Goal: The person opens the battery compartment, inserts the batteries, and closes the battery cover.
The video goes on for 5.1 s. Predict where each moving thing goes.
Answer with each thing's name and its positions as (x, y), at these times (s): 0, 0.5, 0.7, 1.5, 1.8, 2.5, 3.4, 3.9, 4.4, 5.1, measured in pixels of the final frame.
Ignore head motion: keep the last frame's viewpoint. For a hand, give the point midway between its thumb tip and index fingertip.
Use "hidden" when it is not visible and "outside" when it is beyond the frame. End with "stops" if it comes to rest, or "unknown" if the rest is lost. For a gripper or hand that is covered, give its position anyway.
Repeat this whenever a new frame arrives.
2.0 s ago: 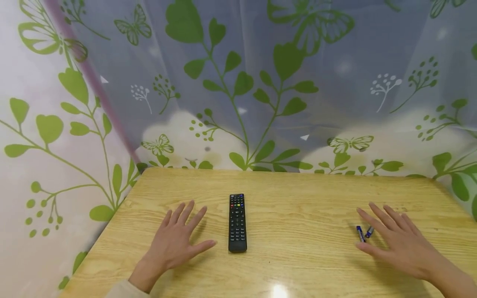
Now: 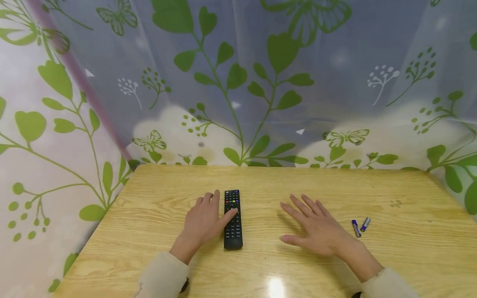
black remote control: (233, 219) (233, 219) (233, 219) (233, 219) (233, 219) (230, 216) (236, 204) stops
left hand: (228, 198) (229, 197) (231, 197) (237, 203) (237, 203) (235, 200) (238, 181) stops

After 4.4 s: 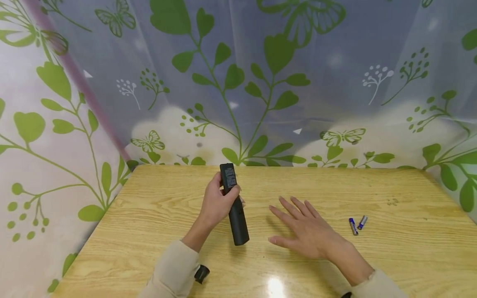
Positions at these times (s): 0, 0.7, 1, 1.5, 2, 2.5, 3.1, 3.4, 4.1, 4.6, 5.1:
left hand: (237, 178) (235, 180) (235, 181) (234, 181) (234, 180) (235, 181) (236, 183) (238, 185) (239, 187) stops
right hand: (270, 217) (266, 215) (267, 215) (266, 217) (264, 216) (257, 217) (256, 224) (252, 229) stops

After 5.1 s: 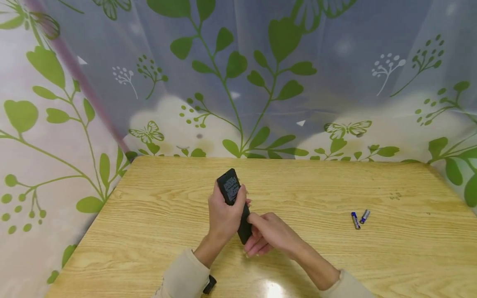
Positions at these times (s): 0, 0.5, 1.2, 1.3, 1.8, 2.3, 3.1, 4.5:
black remote control: (237, 206) (234, 205) (232, 205) (232, 205) (233, 206) (232, 206) (229, 205) (222, 207)
black battery cover: (245, 230) (246, 229) (249, 227) (249, 227) (249, 228) (250, 226) (260, 213) (390, 197)
left hand: (241, 184) (234, 179) (230, 178) (229, 178) (230, 180) (229, 179) (228, 179) (221, 179)
right hand: (250, 224) (249, 222) (245, 216) (244, 217) (245, 219) (246, 218) (258, 209) (379, 189)

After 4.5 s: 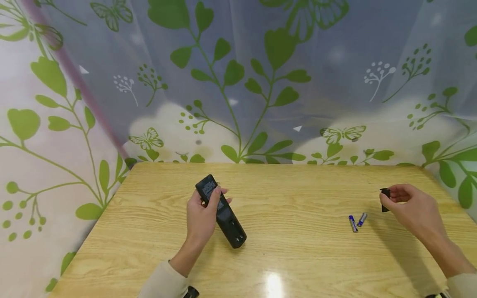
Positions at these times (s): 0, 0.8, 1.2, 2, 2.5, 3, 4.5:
black battery cover: (385, 199) (390, 215) (389, 216) (385, 217) stops
right hand: (375, 191) (380, 204) (376, 205) (372, 207) (372, 202) (356, 202) (339, 214)

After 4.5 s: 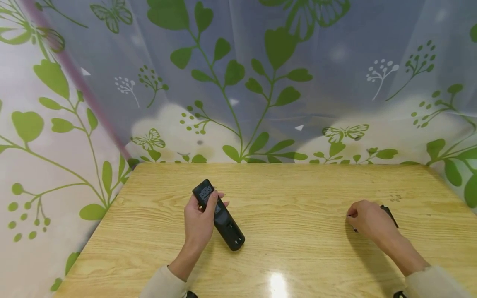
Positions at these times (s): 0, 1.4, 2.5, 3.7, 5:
blue and silver battery: (354, 225) (334, 213) (247, 225) hidden hidden
right hand: (341, 214) (325, 205) (245, 219) (234, 227) (239, 219)

